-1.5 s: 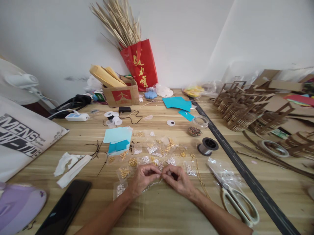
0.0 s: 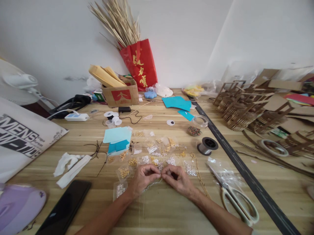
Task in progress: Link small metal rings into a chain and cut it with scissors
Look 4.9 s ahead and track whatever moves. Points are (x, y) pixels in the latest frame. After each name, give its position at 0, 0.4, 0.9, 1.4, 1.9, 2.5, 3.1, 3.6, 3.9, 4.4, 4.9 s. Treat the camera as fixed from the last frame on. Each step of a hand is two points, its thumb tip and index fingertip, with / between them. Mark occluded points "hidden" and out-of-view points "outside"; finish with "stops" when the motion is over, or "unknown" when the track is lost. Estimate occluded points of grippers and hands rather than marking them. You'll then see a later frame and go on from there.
thin gold and silver chain: (155, 183) (155, 183) (155, 183) (155, 183) (155, 183) (155, 183) (156, 184) (156, 183) (159, 181) (164, 182) (165, 182)
right hand: (162, 175)/(163, 179) (162, 175)/(163, 178) (162, 176)/(163, 178) (162, 177)/(163, 178) (164, 174)/(163, 175) (165, 171)/(164, 174) (163, 173)/(162, 175) (163, 172)/(164, 176) (166, 169)/(166, 173) stops

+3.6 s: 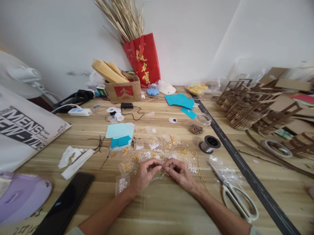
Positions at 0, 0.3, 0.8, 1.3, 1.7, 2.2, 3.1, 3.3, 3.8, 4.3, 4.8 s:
thin gold and silver chain: (158, 178) (161, 176) (166, 177) (167, 177) (166, 177) (167, 177) (159, 178) (159, 178) (158, 178) (155, 179) (154, 179)
left hand: (162, 167)/(164, 167) (164, 170)/(167, 169) (166, 176)/(166, 172) (165, 176)/(165, 173) (165, 175)/(166, 172) (165, 177)/(166, 172) (163, 168)/(162, 172) (163, 168)/(162, 172) (161, 165)/(160, 170) (154, 159)/(153, 165) (150, 158)/(151, 159)
right hand: (165, 168)/(166, 172) (168, 165)/(168, 169) (168, 164)/(168, 167) (168, 163)/(168, 167) (169, 162)/(169, 166) (169, 162)/(169, 166) (163, 171)/(165, 175) (163, 170)/(165, 174) (166, 165)/(168, 169) (168, 161)/(170, 167) (169, 162)/(170, 166)

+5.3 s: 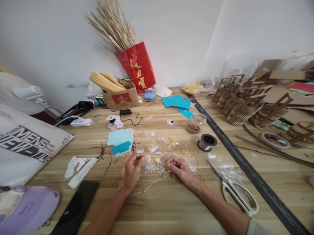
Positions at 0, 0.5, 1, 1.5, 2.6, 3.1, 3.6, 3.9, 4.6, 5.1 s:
thin gold and silver chain: (154, 182) (153, 182) (154, 182) (163, 178) (167, 177) (167, 177) (167, 176) (156, 181) stops
left hand: (144, 157)/(145, 157) (143, 157)/(144, 156) (159, 175)/(158, 177) (163, 189)/(162, 193) (166, 180)/(166, 183) (167, 180)/(166, 183) (165, 175)/(165, 179) (161, 169)/(160, 171) (162, 172)/(161, 171) (162, 172)/(160, 171)
right hand: (167, 163)/(169, 168) (167, 164)/(169, 168) (167, 164)/(169, 168) (167, 163)/(169, 168) (167, 163)/(169, 168) (166, 163)/(169, 168) (167, 163)/(169, 168) (166, 164)/(168, 169) (164, 171)/(166, 174) (164, 172)/(165, 174)

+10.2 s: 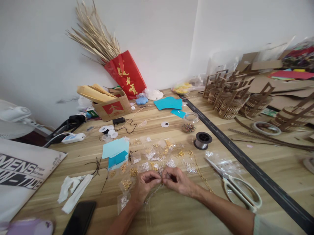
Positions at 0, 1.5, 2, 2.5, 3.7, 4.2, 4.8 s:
thin gold and silver chain: (155, 190) hidden hidden (163, 183) (156, 189) (159, 187) (159, 187)
left hand: (162, 181)/(161, 181) (173, 196)/(175, 199) (173, 194)/(176, 197) (163, 179)/(163, 183) (160, 179)/(158, 179) (160, 180)/(160, 180) (161, 180)/(162, 181)
right hand: (162, 183)/(165, 183) (162, 176)/(166, 178) (162, 176)/(166, 179) (163, 175)/(166, 178) (162, 178)/(165, 181) (163, 181)/(166, 182) (163, 182)/(167, 184)

